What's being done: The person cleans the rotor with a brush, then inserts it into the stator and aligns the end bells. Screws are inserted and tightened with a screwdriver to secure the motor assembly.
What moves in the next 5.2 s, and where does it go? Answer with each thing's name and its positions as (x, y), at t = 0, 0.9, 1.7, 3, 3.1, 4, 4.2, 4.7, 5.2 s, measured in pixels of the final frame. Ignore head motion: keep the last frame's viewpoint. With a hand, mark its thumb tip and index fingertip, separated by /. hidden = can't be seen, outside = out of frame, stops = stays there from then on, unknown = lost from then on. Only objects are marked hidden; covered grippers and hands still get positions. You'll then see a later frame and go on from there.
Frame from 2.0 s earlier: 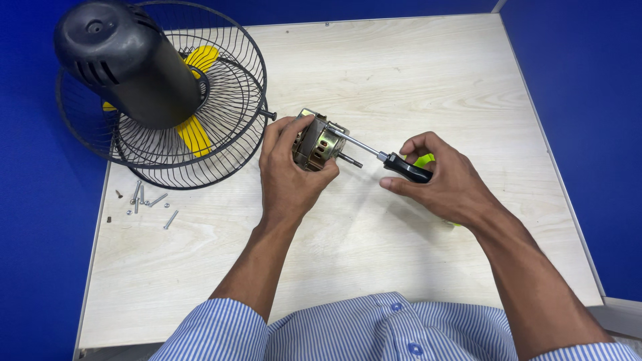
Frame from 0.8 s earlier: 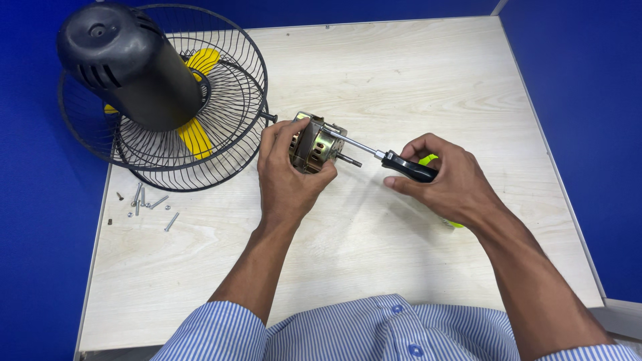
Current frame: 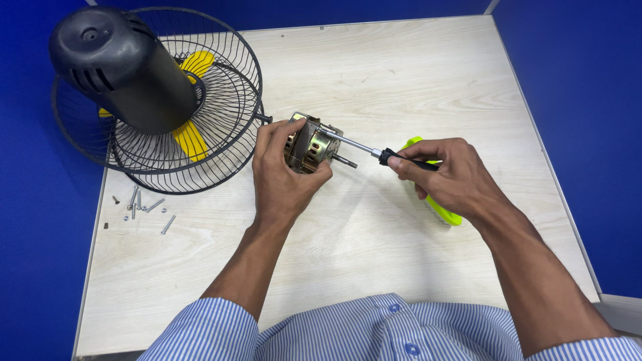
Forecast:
right hand: (390, 167)/(396, 172) (387, 172)/(399, 178) (383, 184)/(397, 173) (382, 182)/(396, 172) (382, 181)/(394, 174) (378, 170)/(391, 170) (379, 170)/(391, 175) (380, 166)/(391, 178) (384, 179)/(401, 170)

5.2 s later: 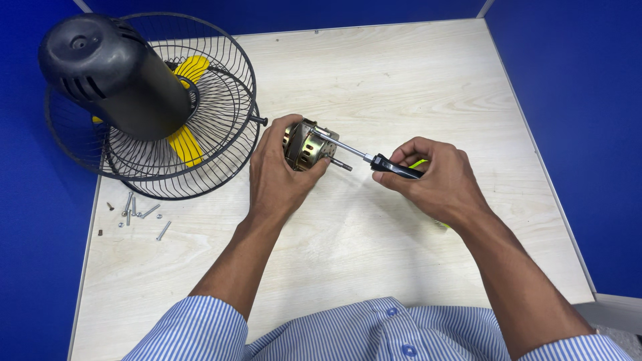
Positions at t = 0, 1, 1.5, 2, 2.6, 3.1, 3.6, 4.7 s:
metal fan motor: (308, 146) (305, 146) (306, 146) (308, 145) (308, 147) (312, 149) (318, 157) (310, 166)
black-handled screwdriver: (379, 162) (376, 159) (376, 159) (377, 159) (394, 156) (435, 148) (447, 154) (438, 169)
left hand: (327, 164)/(300, 120) (326, 160)/(299, 124) (326, 161)/(299, 124) (327, 160)/(301, 125) (325, 159)/(297, 124) (330, 162)/(303, 126) (335, 172)/(306, 138) (343, 188)/(279, 137)
right hand: (377, 182)/(394, 172) (376, 175)/(387, 164) (374, 176)/(385, 169) (375, 173)/(389, 178) (392, 171)/(400, 171) (432, 166)/(445, 156) (447, 170)/(455, 165) (441, 182)/(448, 172)

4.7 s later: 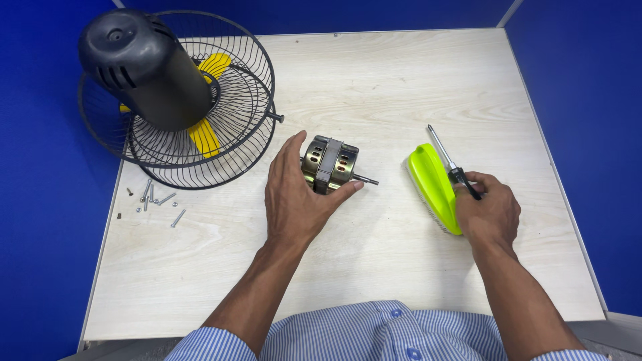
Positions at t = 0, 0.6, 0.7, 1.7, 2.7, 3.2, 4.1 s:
black-handled screwdriver: (456, 175) (444, 185) stops
left hand: (361, 189)/(301, 135) (286, 186)/(273, 172) (251, 198)/(248, 182) (241, 196)/(239, 193) (149, 219)/(137, 207) (145, 209)/(138, 201) (198, 182)/(192, 185)
right hand: (458, 189)/(465, 179) (443, 172)/(449, 163) (438, 175)/(441, 163) (419, 164)/(420, 153) (428, 172)/(428, 160) (429, 172)/(429, 160) (412, 163)/(419, 157)

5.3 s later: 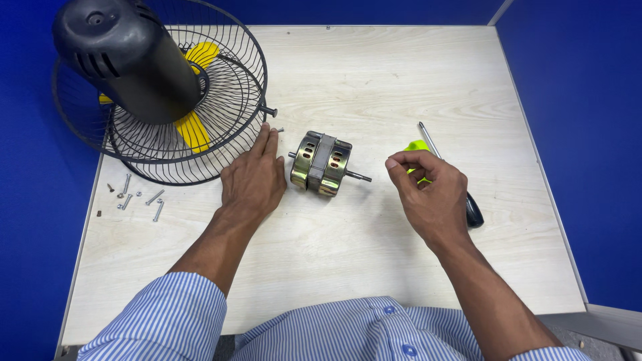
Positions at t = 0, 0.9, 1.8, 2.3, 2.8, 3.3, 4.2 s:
metal fan motor: (320, 163) (320, 163) (320, 163) (320, 163) (325, 165) (330, 159) (338, 148)
long silver screw: (278, 130) hidden (315, 197) (335, 186) (355, 174) (356, 170) (365, 149)
left hand: (280, 162)/(271, 135) (276, 167)/(276, 154) (305, 208)/(304, 206) (322, 211)/(296, 164) (334, 207)/(328, 140) (337, 202)/(333, 133) (361, 175)/(319, 127)
right hand: (389, 165)/(391, 165) (381, 171)/(382, 169) (320, 203)/(316, 187) (338, 186)/(334, 178) (365, 173)/(362, 166) (367, 169)/(365, 161) (376, 146)/(376, 145)

